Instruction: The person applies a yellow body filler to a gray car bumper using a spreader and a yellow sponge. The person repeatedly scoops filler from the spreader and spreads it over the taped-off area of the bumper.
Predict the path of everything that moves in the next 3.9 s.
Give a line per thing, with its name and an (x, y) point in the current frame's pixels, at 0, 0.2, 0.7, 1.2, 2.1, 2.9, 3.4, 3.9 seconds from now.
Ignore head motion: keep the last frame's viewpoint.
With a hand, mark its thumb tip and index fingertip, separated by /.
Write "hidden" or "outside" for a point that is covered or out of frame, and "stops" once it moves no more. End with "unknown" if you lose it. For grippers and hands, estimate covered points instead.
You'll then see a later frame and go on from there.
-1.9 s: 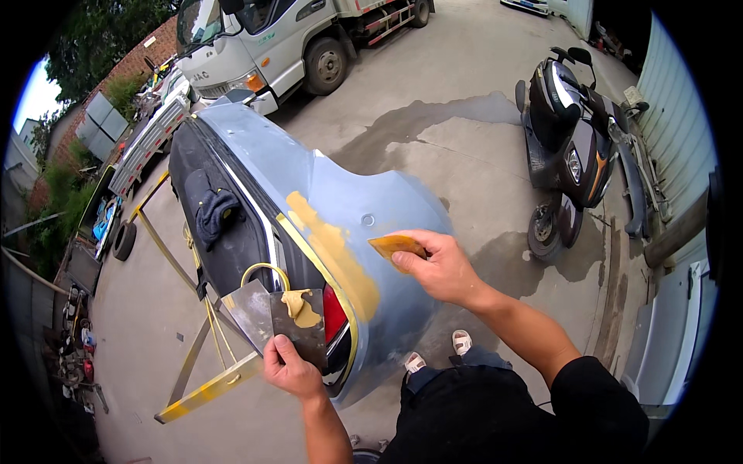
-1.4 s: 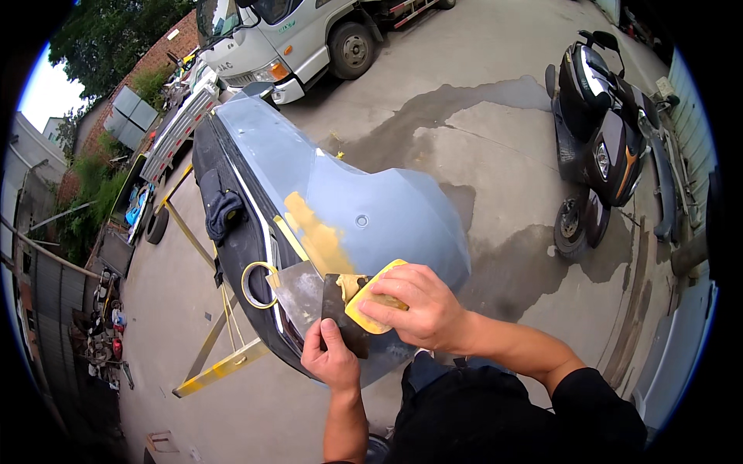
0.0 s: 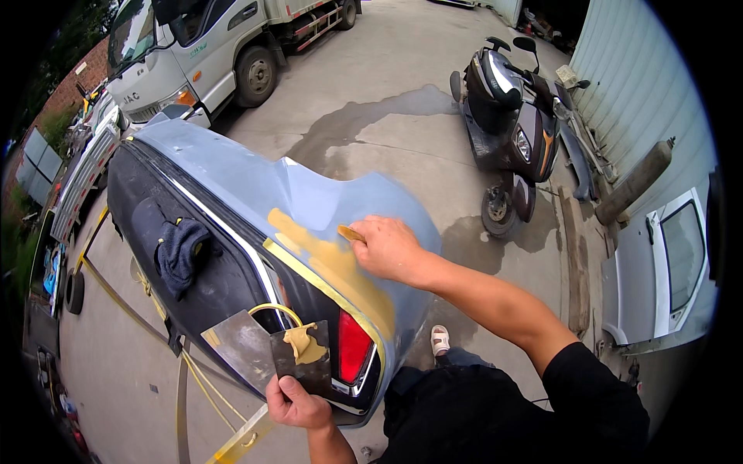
pair of metal putty blades with filler: (272, 353) (272, 350) (272, 351) (273, 349) (269, 351) (268, 350) (270, 351) (299, 344)
yellow plastic spreader: (351, 234) (348, 248) (349, 250) (349, 259) (369, 241) (375, 281) (371, 290) (407, 309)
left hand: (281, 377)/(287, 366) (284, 375)/(287, 366) (285, 375)/(287, 365) (286, 374)/(286, 364) (280, 376)/(283, 366) (277, 375)/(284, 366) (278, 374)/(286, 367) (311, 365)/(312, 357)
right hand: (361, 241)/(360, 239) (361, 251)/(359, 249) (353, 241)/(352, 242) (352, 259)/(347, 260) (379, 252)/(369, 247) (381, 282)/(368, 273) (378, 295)/(367, 285) (420, 308)/(404, 296)

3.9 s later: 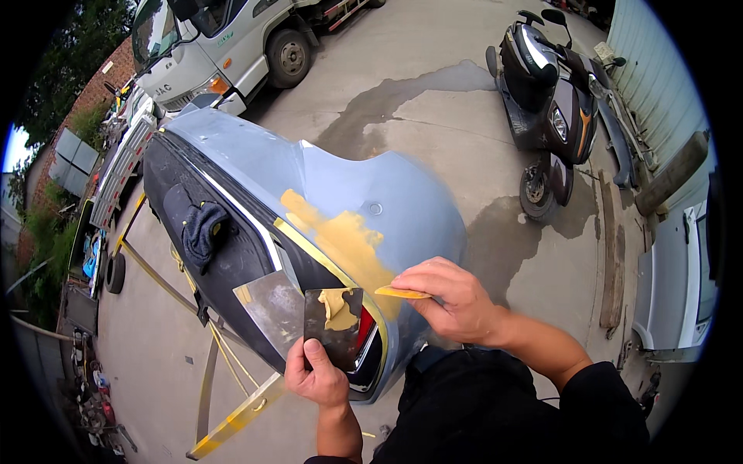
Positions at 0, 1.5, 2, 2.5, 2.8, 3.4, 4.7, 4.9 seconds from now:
pair of metal putty blades with filler: (301, 319) (275, 322) (275, 321) (275, 321) (275, 322) (276, 321) (271, 326) (274, 327)
yellow plastic spreader: (402, 292) (402, 237) (376, 272) (410, 255) (392, 285) (384, 267) (395, 234) (372, 256)
left hand: (309, 339)/(313, 332) (273, 344)/(283, 337) (276, 344)/(286, 337) (274, 344)/(286, 341) (273, 345)/(287, 343) (274, 346)/(289, 344) (266, 349)/(282, 345) (273, 348)/(285, 344)
right hand: (417, 293)/(398, 279) (404, 249)/(395, 236) (383, 278)/(368, 267) (412, 264)/(404, 248) (399, 293)/(386, 278) (392, 274)/(381, 260) (402, 244)/(395, 232) (385, 261)/(376, 249)

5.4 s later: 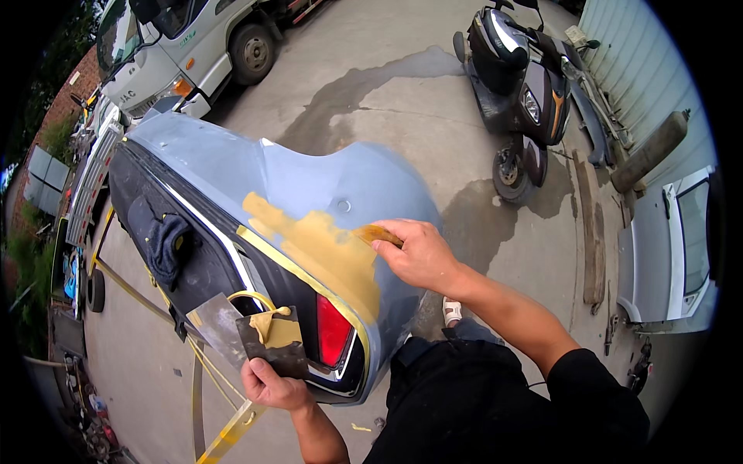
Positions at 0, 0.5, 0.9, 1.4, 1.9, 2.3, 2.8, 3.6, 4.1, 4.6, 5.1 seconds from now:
pair of metal putty blades with filler: (250, 338) (251, 337) (249, 337) (248, 338) (250, 338) (249, 336) (250, 337) (296, 337) (329, 322) (252, 334) (254, 333)
yellow plastic spreader: (376, 235) (349, 278) (374, 245) (397, 253) (395, 270) (366, 278) (386, 258) (407, 315) (413, 305) (397, 274) (401, 301)
left hand: (251, 363)/(263, 352) (252, 361)/(265, 355) (251, 361)/(265, 356) (248, 362)/(262, 358) (249, 362)/(262, 359) (249, 361)/(262, 357) (251, 361)/(264, 357) (302, 362)/(304, 352) (329, 344)/(333, 338) (249, 358)/(261, 352) (252, 356)/(267, 357)
right hand: (378, 250)/(371, 236) (359, 282)/(346, 271) (378, 257)/(371, 242) (396, 262)/(392, 248) (395, 277)/(387, 264) (373, 285)/(366, 270) (389, 264)/(384, 251) (422, 315)/(409, 303) (423, 320)/(407, 319) (402, 282)/(397, 267) (401, 305)/(394, 293)

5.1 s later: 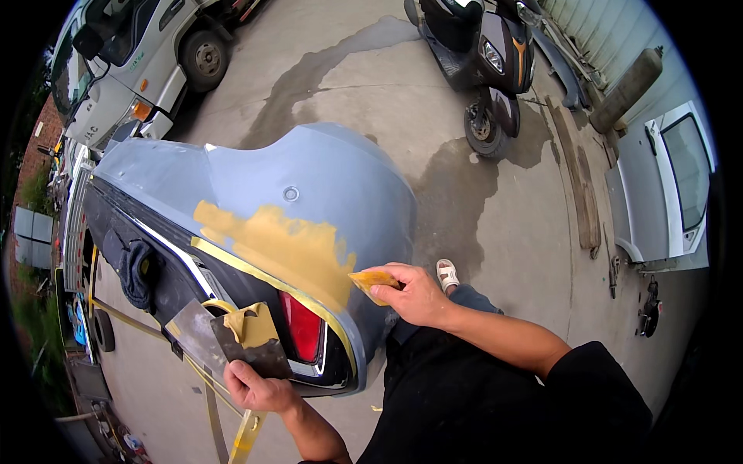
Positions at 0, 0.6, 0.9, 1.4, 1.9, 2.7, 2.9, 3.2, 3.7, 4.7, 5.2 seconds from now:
yellow plastic spreader: (374, 282) (367, 316) (375, 269) (376, 269) (363, 248) (342, 272) (352, 296) (366, 262) (366, 311) (332, 282) (334, 282)
left hand: (230, 363)/(247, 361) (229, 366)/(243, 360) (231, 367)/(245, 363) (231, 369)/(242, 362) (234, 369)/(247, 363) (237, 367)/(254, 366) (235, 366)/(252, 365) (236, 368)/(251, 364) (236, 369)/(251, 364) (247, 365)/(250, 354) (248, 366)/(251, 354)
right hand: (374, 285)/(365, 274) (372, 319)/(360, 305) (377, 277)/(371, 262) (376, 278)/(367, 264) (364, 260)/(355, 245) (349, 280)/(335, 265) (357, 301)/(341, 289) (368, 270)/(359, 256) (372, 313)/(360, 298) (356, 294)/(346, 300) (358, 291)/(348, 297)

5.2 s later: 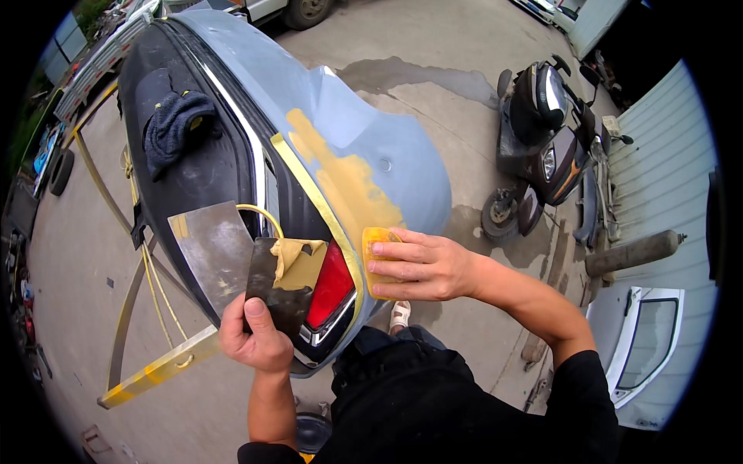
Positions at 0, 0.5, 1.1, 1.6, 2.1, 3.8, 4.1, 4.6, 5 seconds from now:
yellow plastic spreader: (380, 262) (376, 252) (376, 227) (378, 246) (389, 295) (346, 188) (370, 263) (335, 190) (377, 278)
left hand: (251, 301)/(256, 289) (253, 301)/(256, 289) (254, 300)/(255, 288) (252, 303)/(251, 292) (249, 307)/(252, 293) (234, 287)/(247, 282) stops
right hand: (395, 282)/(389, 283) (397, 274)/(389, 274) (393, 249)/(382, 252) (395, 258)/(374, 243) (398, 301)/(386, 284) (375, 202)/(353, 196) (397, 263)/(371, 260) (360, 193)/(335, 189) (403, 281)/(379, 272)

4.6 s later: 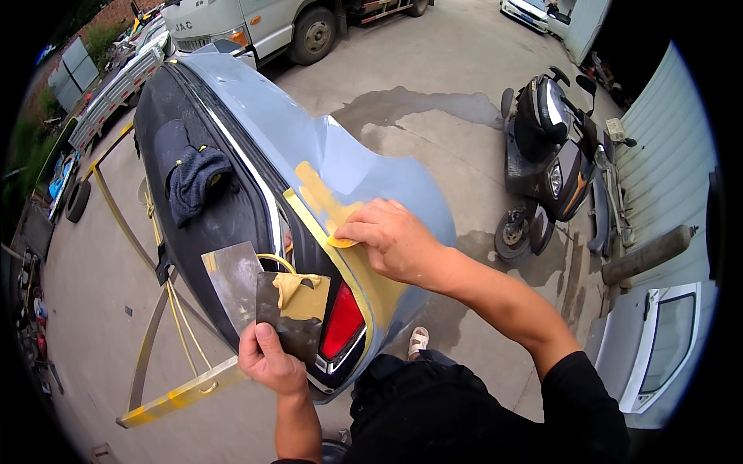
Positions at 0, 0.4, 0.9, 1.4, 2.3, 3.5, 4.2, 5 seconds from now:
yellow plastic spreader: (344, 237) (385, 313) (364, 274) (406, 303) (403, 291) (377, 262) (383, 268) (371, 259)
right hand: (366, 238)/(344, 236) (409, 314)/(386, 308) (388, 278)/(368, 271) (429, 302)/(409, 294) (416, 314)/(401, 316) (400, 308)/(389, 301) (396, 312)/(384, 302) (394, 293)/(381, 289)

